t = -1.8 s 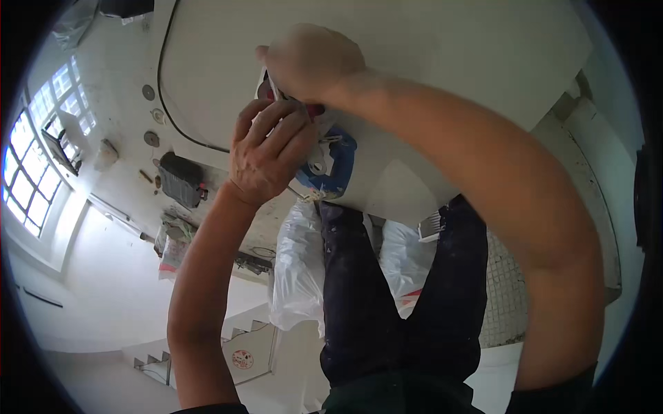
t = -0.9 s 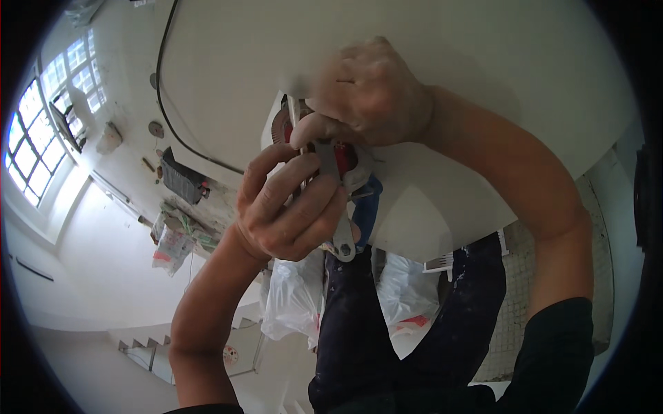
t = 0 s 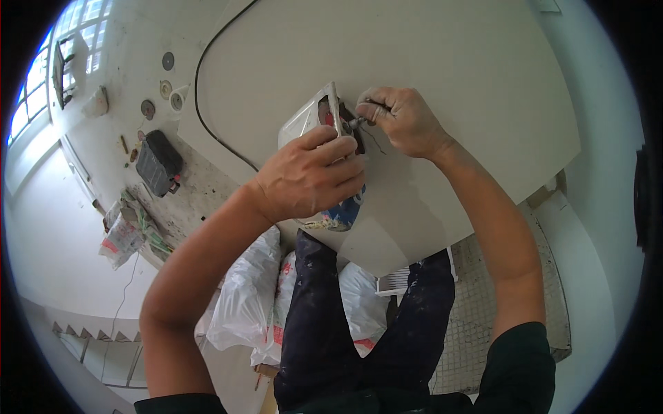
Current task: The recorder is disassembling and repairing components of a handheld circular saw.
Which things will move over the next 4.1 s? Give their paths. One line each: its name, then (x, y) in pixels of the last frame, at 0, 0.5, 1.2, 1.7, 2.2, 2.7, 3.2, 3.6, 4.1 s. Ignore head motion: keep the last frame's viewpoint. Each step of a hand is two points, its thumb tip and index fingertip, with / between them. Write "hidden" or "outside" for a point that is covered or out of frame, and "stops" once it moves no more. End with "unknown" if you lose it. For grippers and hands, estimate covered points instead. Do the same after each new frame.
blue handheld circular saw: (323, 140) (321, 151) (321, 151) (321, 151) (356, 161) (360, 161) (302, 163) (427, 348) (564, 309)
flat metal ring wrench: (381, 187) (419, 189) (314, 250) (198, 182) (178, 127) hidden hidden hidden hidden
T-handle socket wrench: (367, 112) (409, 150) (298, 252) (188, 176) (169, 124) hidden hidden hidden hidden
left hand: (344, 183)/(351, 174) (399, 210)/(422, 199) (304, 261)/(317, 248) (194, 171)/(200, 173) (174, 120)/(179, 126) (183, 143)/(186, 143) (262, 249)/(265, 244) (321, 216)/(315, 197) (389, 238)/(384, 222)
right hand: (359, 110)/(360, 110) (423, 136)/(403, 154) (310, 256)/(319, 227) (395, 192)/(379, 199) (425, 200)/(406, 197) (424, 201)/(408, 196) (358, 208)/(354, 204) (460, 323)/(450, 307) (562, 288)/(555, 287)

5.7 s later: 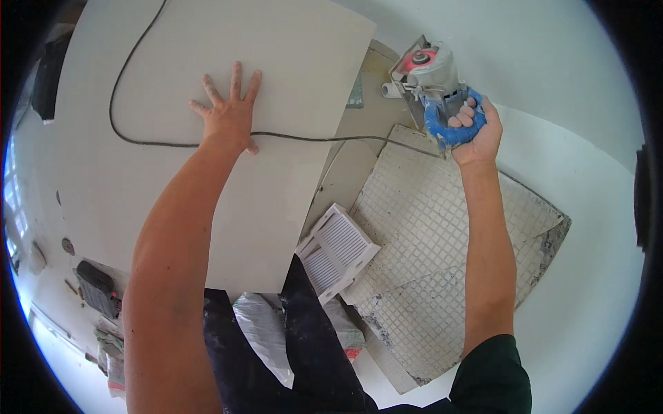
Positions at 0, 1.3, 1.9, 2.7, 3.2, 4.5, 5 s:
blue handheld circular saw: (437, 91) (201, 202) (139, 212) (136, 214) (134, 217) (131, 221) (143, 214)
left hand: (247, 150)/(257, 74) (185, 250)/(180, 220) (147, 260)/(140, 224) (151, 258)/(131, 226) stops
right hand: (482, 97)/(472, 102) (294, 203)/(279, 236) (208, 211)/(194, 229) (206, 208)/(174, 223) (204, 211)/(165, 221) (205, 210)/(171, 219) (206, 210)/(175, 221)

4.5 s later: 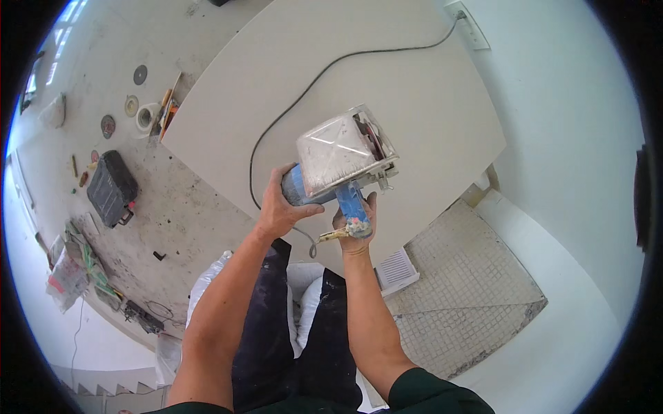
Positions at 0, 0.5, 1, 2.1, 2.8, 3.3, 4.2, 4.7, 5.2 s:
right hand: (373, 194)/(354, 185) (374, 194)/(356, 188) (375, 193)/(355, 185) (371, 186)/(351, 173) (361, 183)/(345, 180) (355, 219)/(340, 227) (216, 248)/(218, 257) (150, 119)/(157, 116) (156, 143)/(158, 144)

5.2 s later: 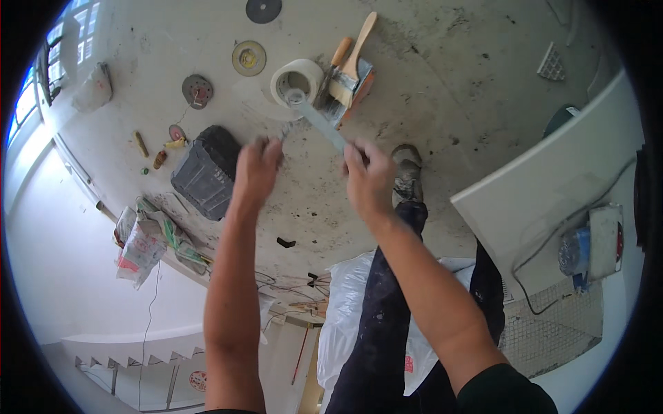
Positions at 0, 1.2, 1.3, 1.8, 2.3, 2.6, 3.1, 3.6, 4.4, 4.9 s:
flat metal ring wrench: (323, 126) (559, 317) (560, 307) (596, 278) (609, 260) (603, 247) (596, 245) (594, 239) (598, 235) (603, 235)
T-handle socket wrench: (263, 142) (552, 325) (550, 316) (569, 301) (573, 291) (586, 282) (605, 244) (604, 206) (607, 205) (610, 207)
left hand: (275, 144)/(274, 151) (553, 327)/(554, 323) (554, 320)/(555, 315) (592, 291)/(601, 267) (607, 273)/(610, 260) (603, 262)/(607, 256) (601, 255)/(598, 259) (599, 250)/(598, 249) (600, 249)/(600, 242) (603, 247)/(606, 228)
right hand: (348, 146)/(346, 143) (550, 330)/(547, 322) (549, 322)/(545, 318) (571, 303)/(566, 301) (575, 291)/(570, 294) (588, 280)/(583, 284) (607, 244)/(601, 246) (606, 217)/(599, 209) (605, 219)/(600, 217) (606, 223)/(603, 218)

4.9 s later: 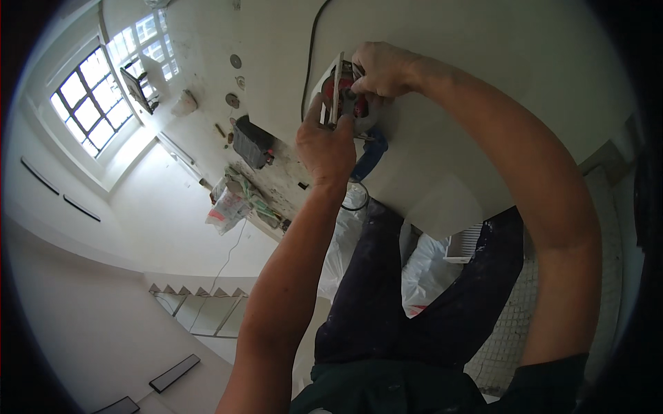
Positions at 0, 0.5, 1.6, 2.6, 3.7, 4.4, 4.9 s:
flat metal ring wrench: (347, 103) (349, 104) hidden (371, 120) hidden hidden hidden
T-handle socket wrench: (356, 72) (363, 73) hidden (376, 95) (366, 89) (367, 84) (372, 86)
right hand: (357, 90)/(365, 88) (367, 90)/(374, 81) (350, 67)/(369, 73) (380, 92)/(371, 69) (370, 83)/(364, 74) (360, 76)/(383, 84) (379, 52)/(384, 73)

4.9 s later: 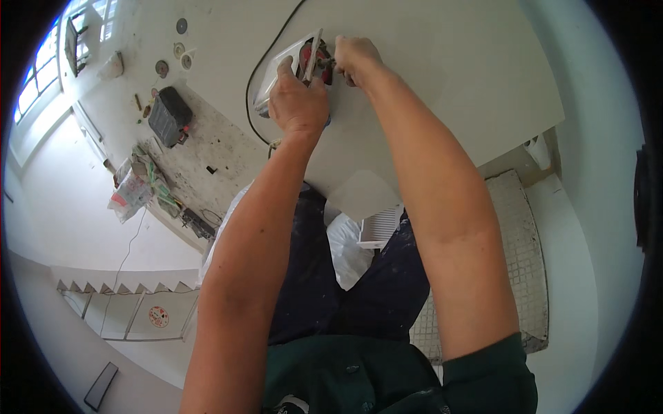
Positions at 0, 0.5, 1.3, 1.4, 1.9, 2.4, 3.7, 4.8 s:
blue handheld circular saw: (298, 75) (290, 78) (307, 79) (306, 80) (306, 80) (308, 81) (308, 82) (313, 77)
T-handle socket wrench: (331, 63) (337, 58) (403, 69) stops
right hand: (343, 38)/(339, 57) (353, 60)/(341, 54) (334, 62)/(340, 54) (326, 62)/(331, 57) (322, 63)/(329, 61) (321, 59)/(326, 66) (326, 62)/(334, 62) (325, 55)/(330, 59)

